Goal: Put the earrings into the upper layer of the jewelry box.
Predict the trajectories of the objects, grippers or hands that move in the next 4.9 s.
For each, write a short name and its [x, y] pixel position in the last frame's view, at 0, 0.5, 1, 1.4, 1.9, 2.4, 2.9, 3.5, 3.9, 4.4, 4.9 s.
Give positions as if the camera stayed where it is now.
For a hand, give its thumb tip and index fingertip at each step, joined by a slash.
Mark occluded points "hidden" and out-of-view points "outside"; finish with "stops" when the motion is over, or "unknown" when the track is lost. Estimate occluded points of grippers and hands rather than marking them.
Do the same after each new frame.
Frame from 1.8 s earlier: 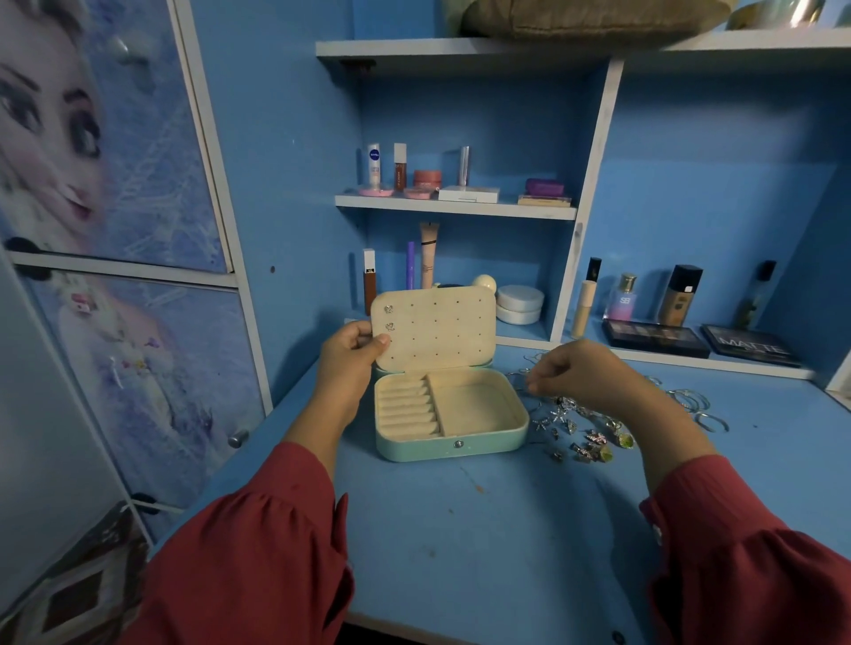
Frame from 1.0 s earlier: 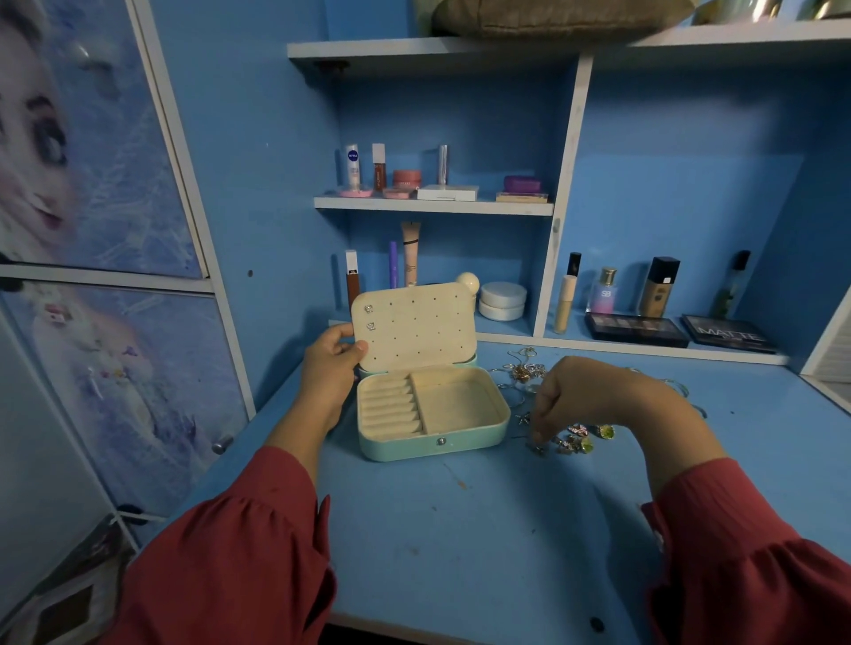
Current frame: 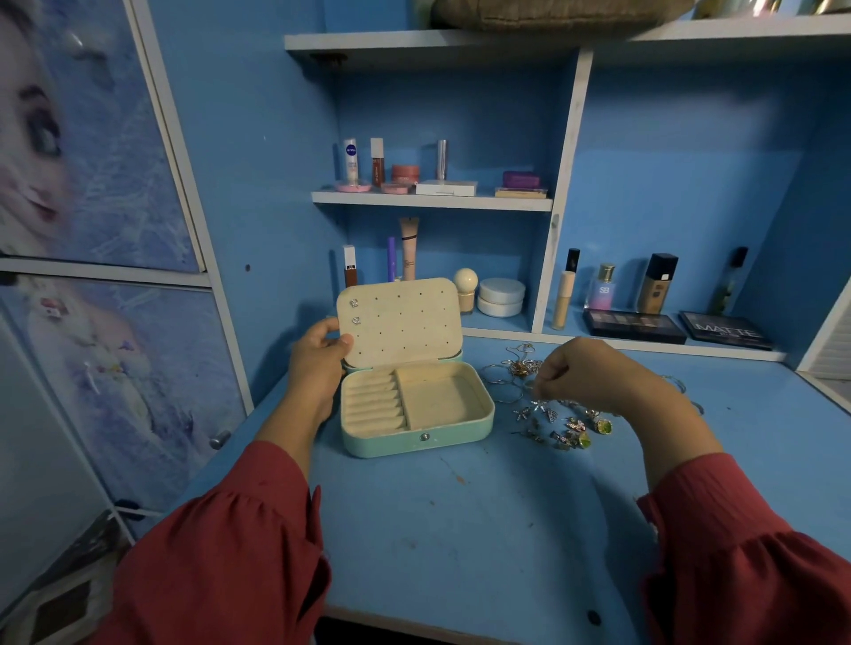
small silver stud earring: hidden hidden hidden hidden hidden [511, 375] [467, 366] [430, 350] [368, 339] [355, 336] [356, 335]
left hand: [347, 336]/[351, 320] [345, 336]/[347, 319] [345, 336]/[347, 320] [345, 336]/[347, 320] [345, 337]/[349, 321] [346, 335]/[348, 319] [347, 336]/[349, 318] [346, 339]/[354, 326] [348, 337]/[361, 339] [347, 335]/[364, 337] [335, 317]/[341, 337]
right hand: [533, 393]/[535, 395] [526, 409]/[523, 409] [547, 387]/[534, 399] [519, 411]/[518, 413] [518, 403]/[501, 402] [519, 373]/[518, 380] [481, 371]/[468, 365] [438, 351]/[431, 356] [375, 339]/[371, 339] [364, 333]/[356, 334] [363, 330]/[363, 335]

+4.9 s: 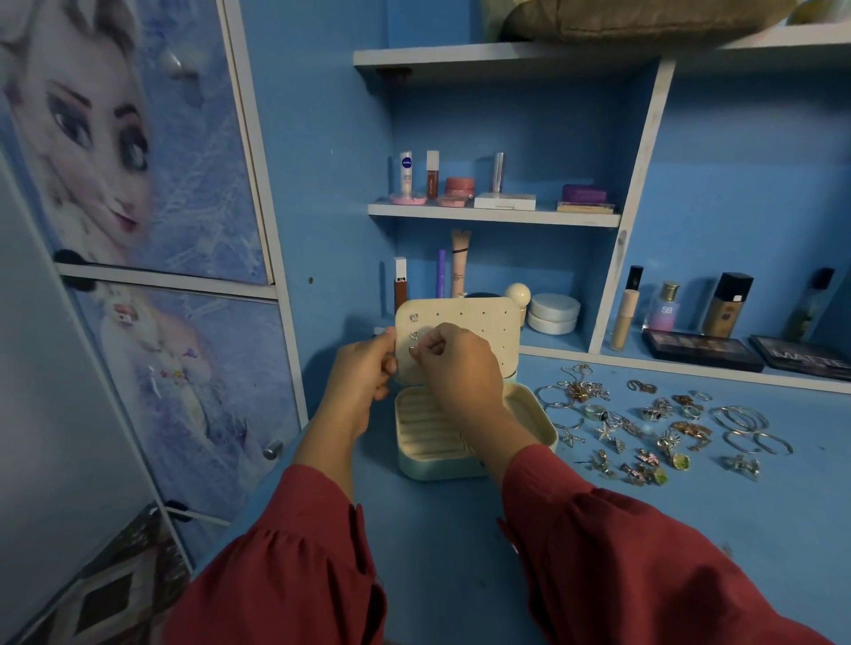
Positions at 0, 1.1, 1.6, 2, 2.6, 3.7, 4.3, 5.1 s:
left hand: [392, 332]/[398, 353] [390, 362]/[406, 364] [412, 379]/[413, 382] [409, 384]/[411, 381] [409, 383]/[412, 381] [411, 384]/[411, 380] [413, 384]/[413, 383] [403, 382]/[407, 373]
right hand: [420, 345]/[420, 351] [485, 394]/[486, 391] [584, 451]/[583, 451] [589, 464]/[580, 463] [591, 434]/[584, 445] [596, 475]/[585, 471] [581, 412]/[580, 410] [421, 379]/[417, 361]

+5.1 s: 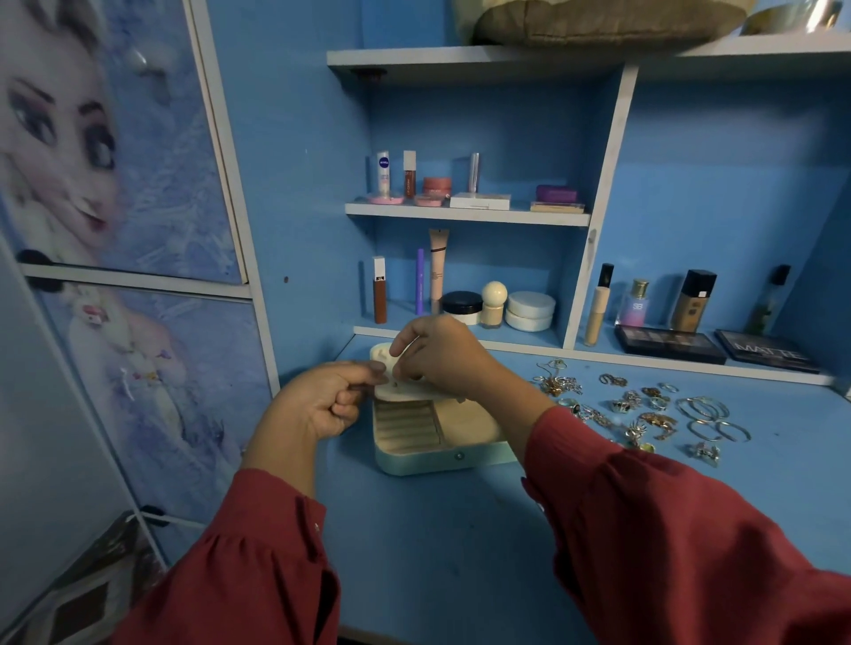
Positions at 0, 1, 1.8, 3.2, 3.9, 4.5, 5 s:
mint green jewelry box: [441, 415] [443, 414] [444, 413] [444, 409] [441, 396] stops
small silver stud earring: hidden hidden hidden hidden hidden [589, 458] [536, 399]
left hand: [381, 380]/[384, 371] [383, 383]/[380, 370] [382, 385]/[378, 371] [384, 364]/[392, 374] [389, 351]/[388, 351] stops
right hand: [398, 376]/[393, 358] [400, 369]/[403, 372] [401, 372]/[405, 376] [495, 354]/[490, 361] [565, 429]/[564, 430] [589, 450]/[587, 455] [538, 393]/[537, 400]

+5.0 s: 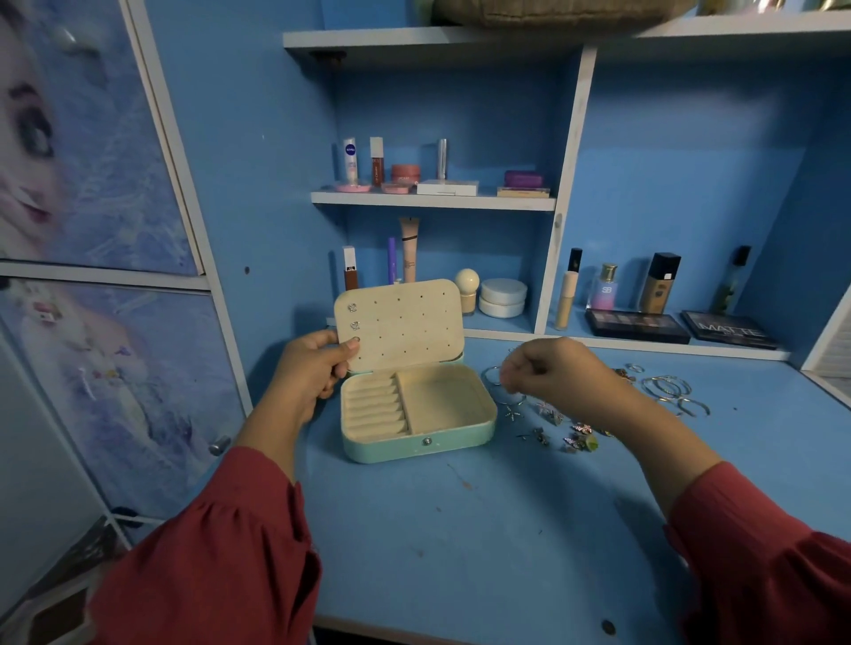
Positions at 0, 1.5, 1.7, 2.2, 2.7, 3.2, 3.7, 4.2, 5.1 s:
small silver stud earring: [503, 383] [358, 357] [359, 358] [362, 358] hidden hidden hidden hidden hidden
left hand: [355, 342]/[359, 343] [347, 362]/[353, 342] [344, 361]/[352, 346] [333, 358]/[348, 350] [332, 360]/[347, 356] [341, 362]/[349, 361] [345, 359]/[343, 359] stops
right hand: [505, 377]/[503, 383] [367, 354]/[368, 345] [366, 349]/[374, 346] [374, 348]/[378, 348] [416, 372]/[422, 364] [524, 414]/[523, 412] [534, 436]/[523, 436] [536, 422]/[531, 431] [542, 419]/[541, 426]

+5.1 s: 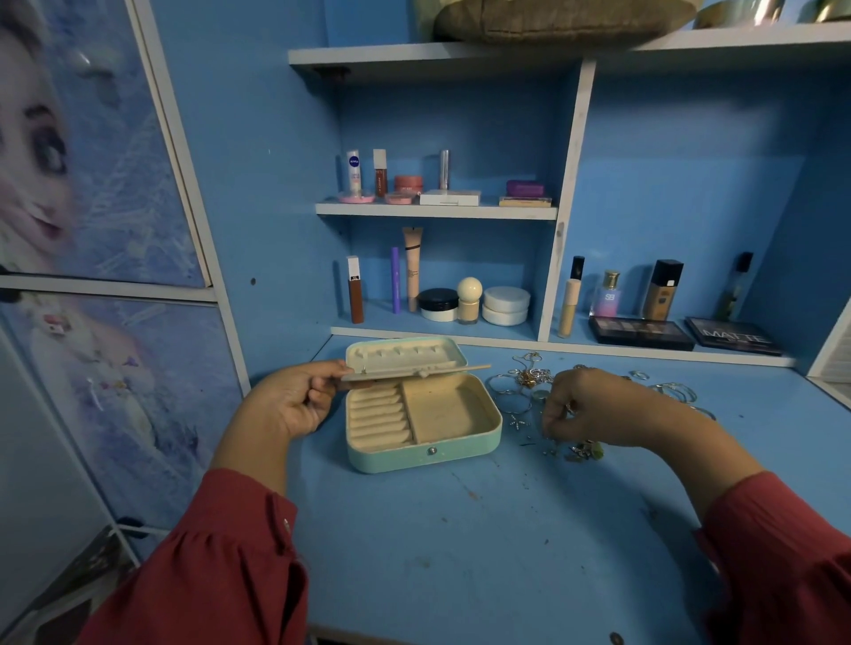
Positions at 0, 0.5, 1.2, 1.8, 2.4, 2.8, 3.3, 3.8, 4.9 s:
right hand: [547, 427]/[546, 435] [545, 442]/[542, 445] [541, 420]/[545, 423] [414, 313]/[415, 330] [373, 354]/[379, 362] [366, 357]/[372, 364] [367, 359]/[374, 363] [367, 365]/[373, 367] [372, 364]/[372, 369]

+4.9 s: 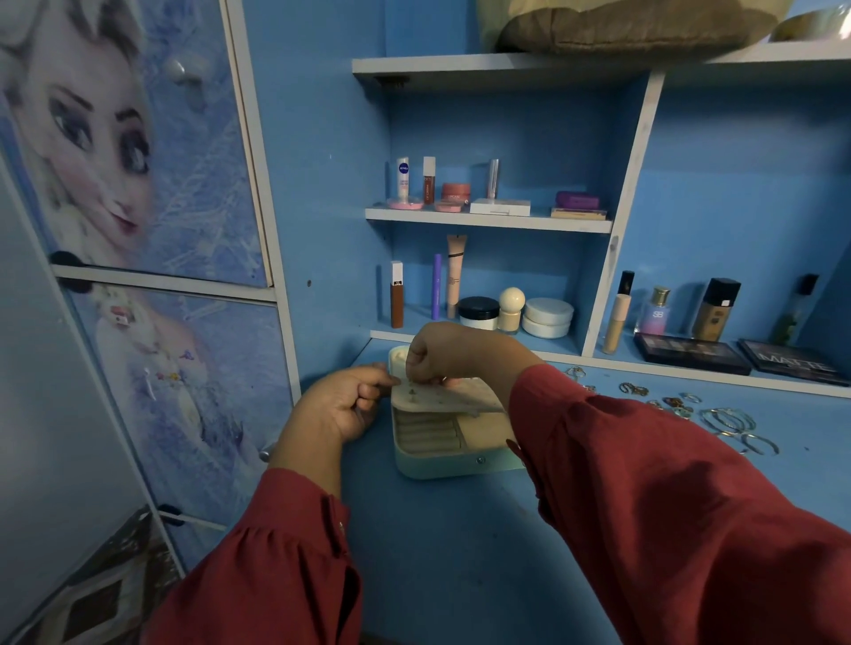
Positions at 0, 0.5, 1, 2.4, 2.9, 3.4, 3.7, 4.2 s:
mint green jewelry box: [459, 418] [467, 410] [463, 400] stops
shiny silver stud earring: hidden hidden [567, 390] [454, 330] [434, 316] stops
left hand: [394, 383]/[397, 371] [410, 386]/[418, 372] [416, 362]/[406, 373] [410, 341]/[408, 337] stops
right hand: [417, 370]/[415, 375] [507, 347]/[499, 355] [581, 392]/[571, 398] [455, 331]/[455, 328] [439, 316]/[438, 313] [443, 318]/[436, 315] [447, 317]/[442, 312] [449, 319]/[443, 314]

